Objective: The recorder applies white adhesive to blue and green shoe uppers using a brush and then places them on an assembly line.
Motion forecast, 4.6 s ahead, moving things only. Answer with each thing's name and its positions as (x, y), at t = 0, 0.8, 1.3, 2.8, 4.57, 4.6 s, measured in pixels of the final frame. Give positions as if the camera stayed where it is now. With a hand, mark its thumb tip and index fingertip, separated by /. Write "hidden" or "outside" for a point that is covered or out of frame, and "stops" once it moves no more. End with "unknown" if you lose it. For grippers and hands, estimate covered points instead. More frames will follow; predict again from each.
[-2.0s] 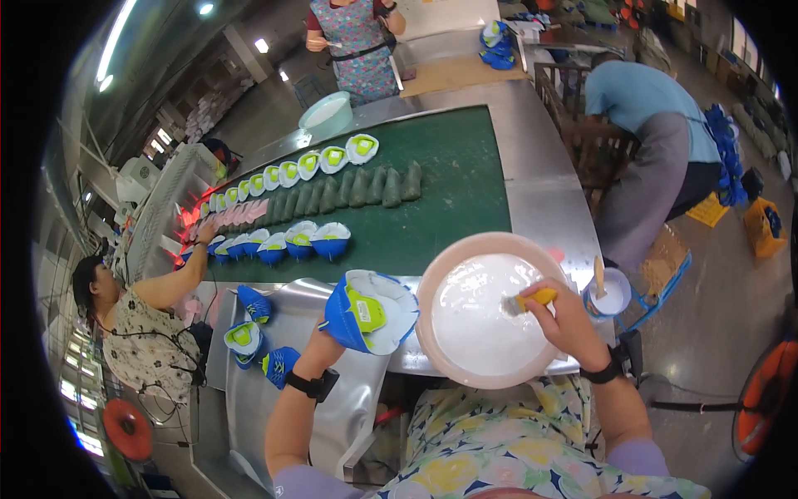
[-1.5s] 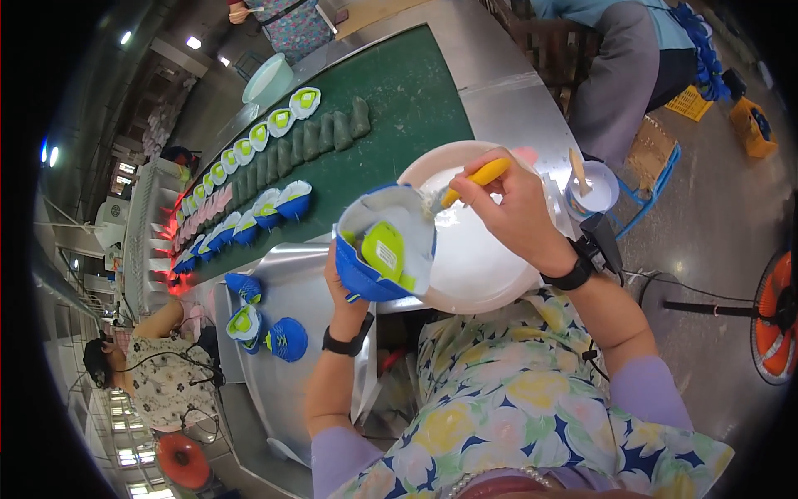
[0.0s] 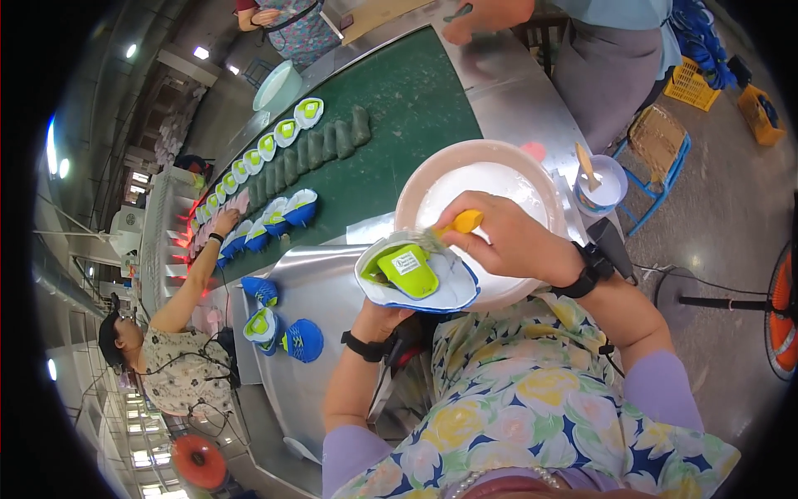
yellow-handled brush: (454, 226) (449, 201) (492, 211) (486, 227) (498, 200) (499, 197)
blue and green shoe upper: (414, 272) (401, 255) (333, 194) (319, 191) stops
blue and green shoe upper: (302, 341) (302, 341) (302, 341) (343, 312) (416, 217) (412, 221)
left hand: (394, 257)/(421, 247) (376, 241)/(377, 217) (327, 209)/(316, 200) (357, 327)/(344, 310) (395, 239)/(383, 213) (392, 236)/(380, 210)
right hand: (452, 242)/(450, 225) (447, 211)/(453, 197) (496, 194)/(499, 190) (492, 216)/(491, 211) (501, 188)/(505, 184) (505, 185)/(508, 179)

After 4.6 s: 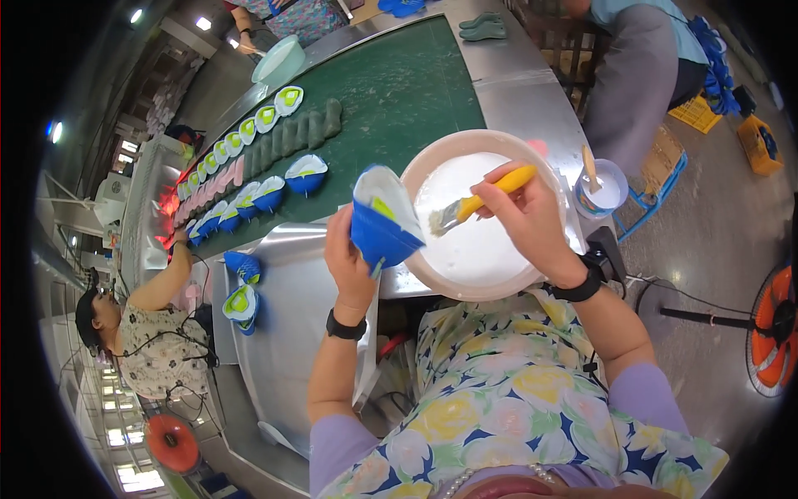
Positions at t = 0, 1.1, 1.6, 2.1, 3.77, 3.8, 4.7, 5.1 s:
yellow-handled brush: (476, 202) (461, 203) (481, 194) (513, 197) (499, 203) (500, 205) (506, 181) (497, 166)
blue and green shoe upper: (384, 221) (420, 257) (401, 225) (336, 168) (314, 175) stops
blue and green shoe upper: (247, 322) (247, 322) (247, 322) (247, 322) (309, 269) (322, 275) (367, 241) (421, 212)
left hand: (366, 230)/(356, 204) (394, 225)/(411, 209) (382, 240)/(373, 222) (332, 182)/(318, 180) (308, 296)/(300, 285) (316, 294)/(308, 278) (336, 242)/(340, 229) (378, 227)/(375, 201)
right hand: (483, 190)/(487, 184) (470, 218)/(470, 204) (481, 194)/(488, 181) (518, 181)/(522, 174) (501, 201)/(505, 195) (501, 199)/(504, 194) (514, 179)/(513, 168) (494, 163)/(507, 156)

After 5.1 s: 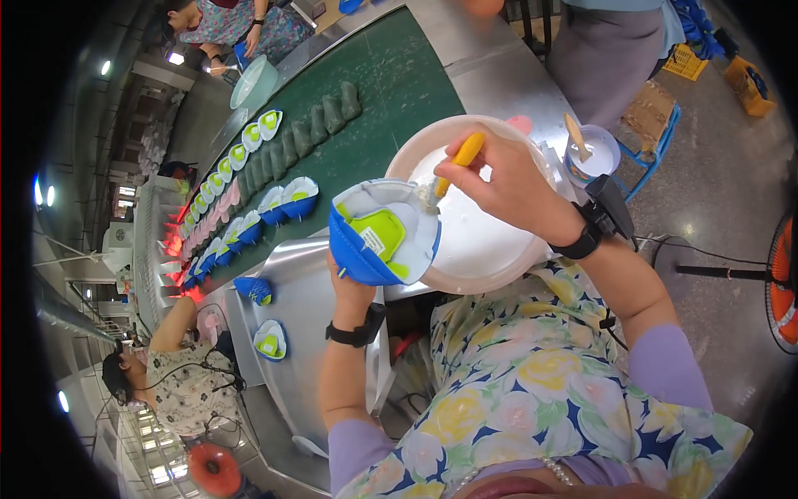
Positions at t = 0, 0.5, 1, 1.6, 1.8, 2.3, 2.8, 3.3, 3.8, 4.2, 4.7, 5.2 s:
yellow-handled brush: (450, 173) (458, 199) (449, 230) (474, 194) (476, 185) (470, 179) (508, 182) (502, 186) (459, 230) (494, 198) (510, 184) (478, 202)
blue and green shoe upper: (383, 233) (372, 222) (439, 257) (430, 255) (426, 248) (415, 233) (309, 179) (292, 198) stops
blue and green shoe upper: (269, 339) (269, 339) (269, 339) (269, 339) (269, 339) (269, 339) (269, 339) (284, 343) (357, 296) (366, 291) (342, 266) (370, 315)
left hand: (356, 246)/(350, 221) (346, 241)/(326, 219) (411, 240)/(439, 245) (378, 235)/(400, 220) unknown
right hand: (445, 171)/(460, 159) (457, 188)/(464, 182) (454, 249)/(446, 239) (470, 195)/(471, 184) (487, 197)/(487, 184) (462, 188)/(463, 171) (514, 167)/(515, 161) (507, 164)/(508, 161) (467, 224)/(465, 217) (494, 200)/(495, 192) (516, 182)/(515, 176) (479, 187)/(476, 185)

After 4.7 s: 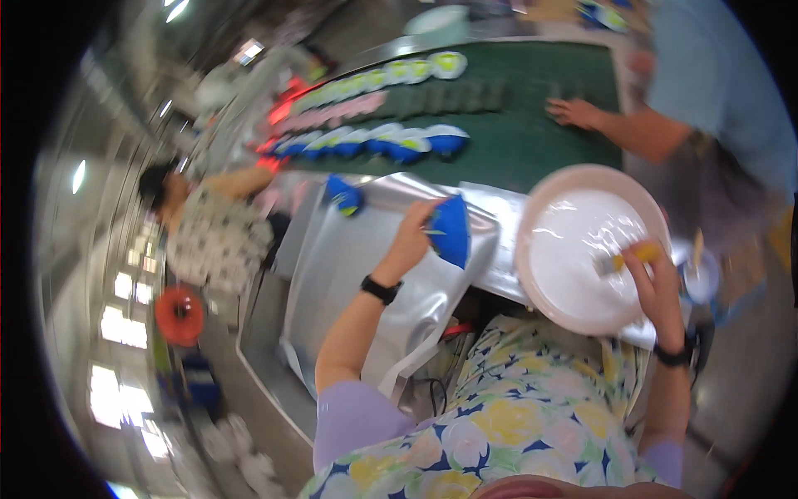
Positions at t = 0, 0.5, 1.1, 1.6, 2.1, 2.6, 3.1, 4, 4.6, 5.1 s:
yellow-handled brush: (626, 258) (598, 255) (630, 245) (599, 221) (570, 252) (565, 260) (613, 247) (610, 254) (617, 242) (563, 264)
blue and green shoe upper: (448, 230) (429, 285) (512, 227) (509, 237) (509, 225) (520, 278) (527, 260) (460, 164) (447, 137) (447, 137)
blue and green shoe upper: (344, 196) (344, 196) (344, 196) (344, 196) (344, 196) (344, 196) (344, 196) (344, 196) (341, 192) (400, 259)
left hand: (430, 226)/(443, 200) (436, 271)/(437, 259) (482, 226)/(484, 196) (477, 228)/(478, 197) (487, 231)/(469, 196) (518, 239)/(542, 255) (499, 223)/(525, 215) (451, 175)/(451, 165) (343, 212)/(336, 203) (400, 268)/(402, 256)
right hand: (631, 259)/(633, 254) (607, 245)/(605, 241) (639, 244)/(637, 240) (596, 222)/(609, 214) (576, 240)/(579, 242) (559, 276)/(561, 262) (615, 251)/(619, 242) (620, 246)/(624, 240) (631, 225)/(631, 226) (569, 263)/(571, 256)

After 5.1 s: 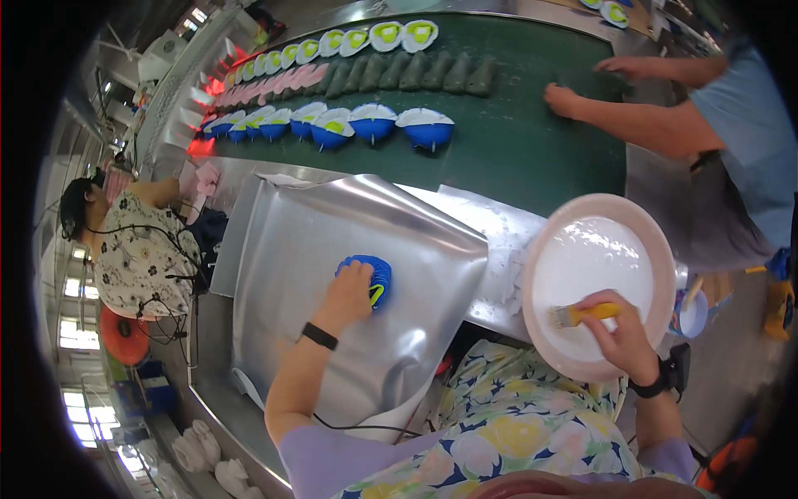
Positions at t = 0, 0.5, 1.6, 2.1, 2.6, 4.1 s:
yellow-handled brush: (583, 313) (650, 285) (653, 345) (646, 311) (662, 324) (620, 316)
blue and green shoe upper: (367, 281) (502, 276) (591, 342) (617, 346) (612, 337) (402, 188)
silver liner sheet: (349, 299) (349, 299) (349, 299) (349, 299) (349, 299) (339, 333)
left hand: (366, 288)/(367, 274) (435, 249)/(442, 234) (540, 275)/(550, 278) (523, 276)/(540, 264) (534, 275)/(540, 256) (396, 448)/(385, 429)
right hand: (590, 314)/(593, 306) (655, 290)/(658, 280) (642, 355)/(659, 348) (646, 311)/(651, 301) (654, 337)/(663, 325) (645, 302)/(636, 292)

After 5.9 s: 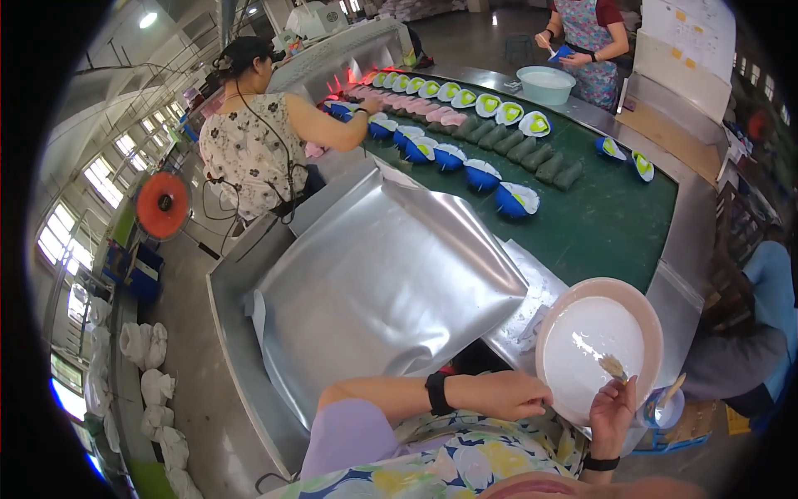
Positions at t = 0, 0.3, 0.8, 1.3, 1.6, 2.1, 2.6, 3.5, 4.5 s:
yellow-handled brush: (620, 377) (626, 375) (622, 374) (621, 374) (625, 373) (624, 374) (607, 363) (630, 371) (630, 375)
right hand: (635, 378)/(626, 380) (641, 377)/(630, 380) (639, 377)/(627, 381) (639, 377)/(626, 380) (642, 375)/(630, 378) (644, 377)/(634, 379) (630, 364)/(622, 366) (649, 375)/(640, 376) (650, 378)/(642, 379)

